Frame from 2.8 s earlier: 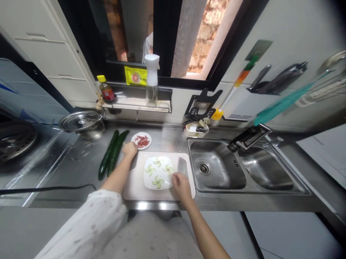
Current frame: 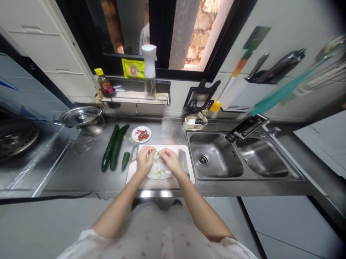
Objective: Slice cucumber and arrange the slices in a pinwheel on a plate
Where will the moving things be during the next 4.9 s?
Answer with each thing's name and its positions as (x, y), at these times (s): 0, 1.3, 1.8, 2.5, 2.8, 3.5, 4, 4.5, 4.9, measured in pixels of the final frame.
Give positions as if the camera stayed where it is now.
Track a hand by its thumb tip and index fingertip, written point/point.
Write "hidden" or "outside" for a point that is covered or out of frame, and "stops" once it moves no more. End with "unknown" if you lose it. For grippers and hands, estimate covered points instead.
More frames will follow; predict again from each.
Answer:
left hand: (153, 151)/(156, 152) (155, 159)/(156, 160) (157, 163)/(157, 164) (154, 169)/(154, 169) (155, 171)/(155, 170) stops
right hand: (159, 152)/(159, 155) (161, 159)/(160, 160) (161, 163)/(160, 164) (161, 170)/(161, 172) stops

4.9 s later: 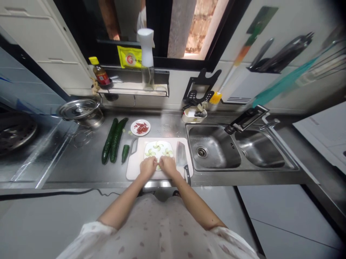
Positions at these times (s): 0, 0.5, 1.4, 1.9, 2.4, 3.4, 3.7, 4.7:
left hand: (157, 162)/(156, 162) (151, 154)/(151, 155) (135, 134)/(135, 133) (136, 132)/(136, 132) (139, 130)/(137, 132) (143, 130)/(143, 130) (145, 136)/(146, 136) (149, 145)/(150, 143)
right hand: (161, 161)/(161, 162) (162, 159)/(163, 161) (166, 159)/(165, 161) (166, 158)/(165, 162) (168, 159)/(167, 163) (163, 160)/(162, 163) (161, 153)/(160, 155) (155, 145)/(154, 146)

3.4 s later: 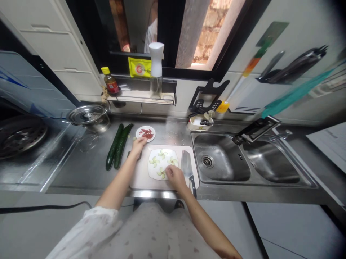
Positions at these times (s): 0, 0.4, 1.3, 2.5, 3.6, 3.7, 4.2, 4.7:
left hand: (148, 138)/(148, 137) (150, 144)/(151, 144) (154, 155)/(155, 152) (149, 155)/(150, 154) (152, 160)/(152, 159) stops
right hand: (168, 169)/(166, 172) (166, 162)/(164, 164) (160, 154)/(159, 156) (159, 157)/(158, 158) (157, 159)/(157, 162) stops

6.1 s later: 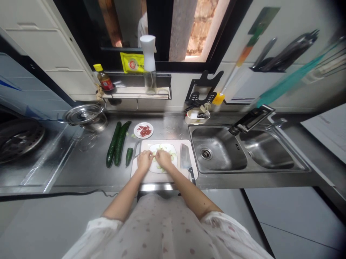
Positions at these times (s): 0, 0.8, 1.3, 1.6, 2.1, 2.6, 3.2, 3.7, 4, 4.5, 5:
left hand: (153, 155)/(152, 155) (148, 157)/(149, 156) (151, 157)/(152, 156) (151, 158)/(153, 156) (150, 159)/(153, 157) (150, 159)/(152, 157) (150, 159)/(153, 157) (148, 158)/(150, 155) (144, 162)/(144, 156) (150, 167)/(149, 163) (152, 169)/(150, 163)
right hand: (157, 154)/(157, 155) (172, 157)/(170, 158) (158, 159)/(155, 157) (158, 159)/(154, 157) (158, 158)/(154, 157) (158, 158)/(155, 157) (158, 158)/(156, 157) (167, 158)/(164, 156) (181, 165)/(179, 160) (176, 170)/(176, 166) (174, 168)/(175, 166)

